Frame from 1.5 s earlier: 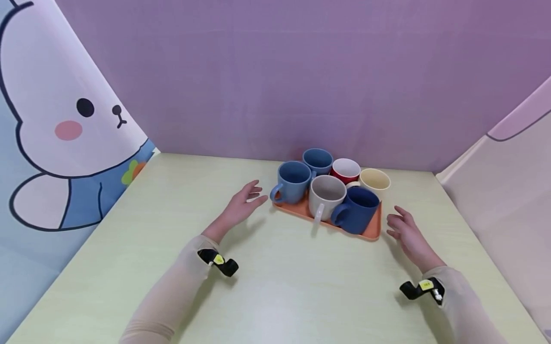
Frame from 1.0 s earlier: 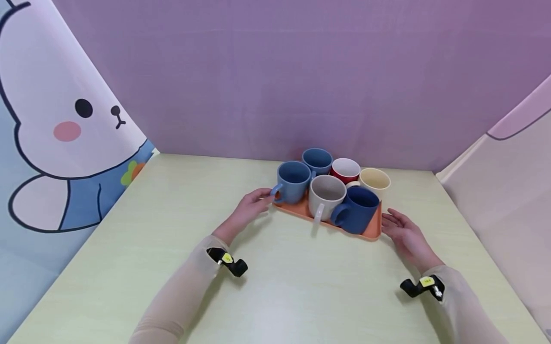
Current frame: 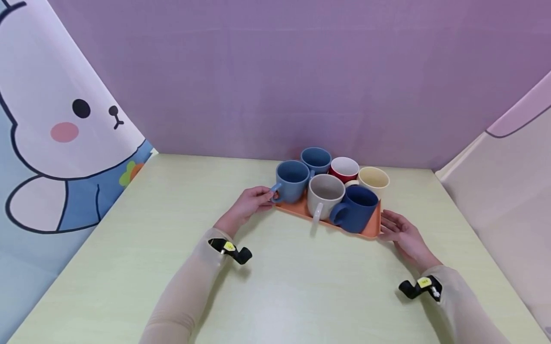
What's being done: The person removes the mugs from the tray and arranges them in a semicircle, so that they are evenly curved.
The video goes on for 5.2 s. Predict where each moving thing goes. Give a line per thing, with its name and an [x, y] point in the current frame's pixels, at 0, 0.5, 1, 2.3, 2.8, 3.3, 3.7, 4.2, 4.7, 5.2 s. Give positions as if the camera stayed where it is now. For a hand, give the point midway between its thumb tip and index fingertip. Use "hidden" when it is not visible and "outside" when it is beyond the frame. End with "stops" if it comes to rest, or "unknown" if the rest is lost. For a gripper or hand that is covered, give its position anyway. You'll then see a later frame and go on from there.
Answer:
light blue mug: [292, 182] [291, 182] [286, 175] [251, 169] [248, 176] [250, 185] stops
left hand: [272, 195] [273, 196] [269, 191] [239, 185] [234, 192] [234, 204] [237, 209] [237, 211] [236, 210] [228, 199]

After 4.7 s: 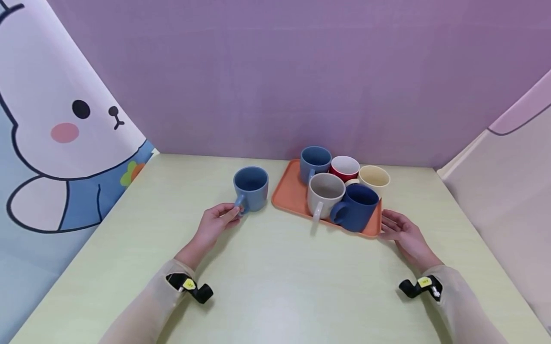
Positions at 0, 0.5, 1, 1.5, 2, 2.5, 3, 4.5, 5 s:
gray mug: [326, 195] [326, 195] [326, 195] [326, 195] [326, 195] [326, 195] [326, 194] [319, 184] [304, 169]
left hand: [236, 209] [228, 199] [241, 195] [273, 205] [292, 211] [311, 218] [321, 216] [314, 199] [297, 183]

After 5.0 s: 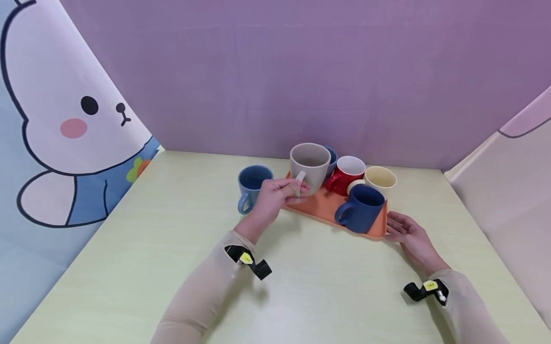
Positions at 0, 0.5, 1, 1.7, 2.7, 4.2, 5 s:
gray mug: [309, 168] [285, 151] [253, 142] [227, 143] [230, 165] [233, 171] [233, 171]
left hand: [302, 183] [278, 167] [248, 157] [224, 156] [221, 177] [225, 184] [211, 168]

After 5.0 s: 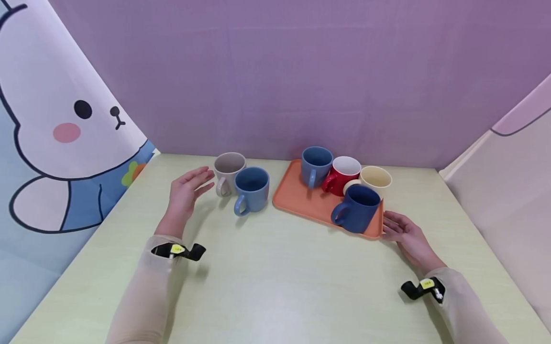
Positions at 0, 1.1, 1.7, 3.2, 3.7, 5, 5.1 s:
navy blue mug: [359, 208] [359, 208] [359, 208] [359, 209] [353, 196] [263, 154] [257, 153]
left hand: [206, 170] [288, 194] [318, 213] [340, 210] [332, 200] [245, 167] [238, 167]

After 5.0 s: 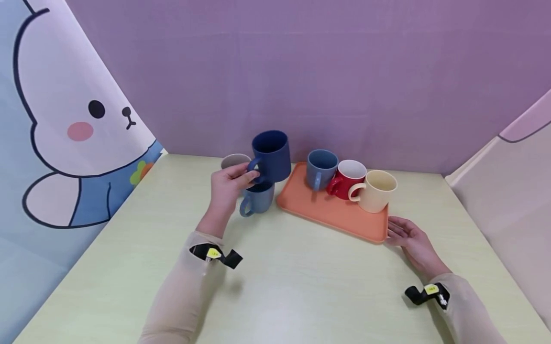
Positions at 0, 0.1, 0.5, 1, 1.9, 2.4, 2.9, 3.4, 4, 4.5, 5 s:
navy blue mug: [271, 156] [265, 154] [238, 149] [211, 150] [196, 164] [204, 175] [209, 181] stops
left hand: [254, 168] [247, 168] [221, 164] [196, 163] [183, 175] [191, 185] [197, 193] [201, 196] [192, 188] [190, 172] [223, 165]

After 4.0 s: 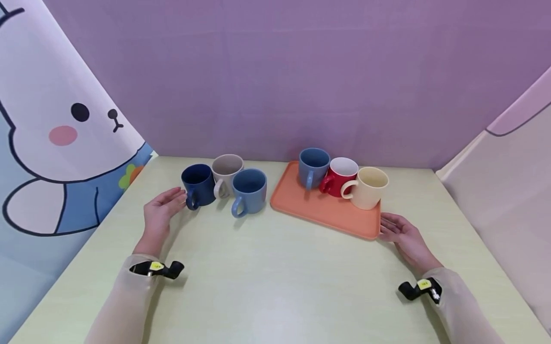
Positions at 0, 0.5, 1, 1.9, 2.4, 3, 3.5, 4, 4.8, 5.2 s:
light blue mug: [313, 167] [313, 167] [313, 167] [313, 167] [313, 167] [313, 167] [314, 167] [314, 166] [312, 158] [307, 155]
left hand: [182, 191] [179, 174] [213, 166] [277, 171] [297, 178] [310, 179] [314, 181] [313, 180] [310, 172] [304, 170]

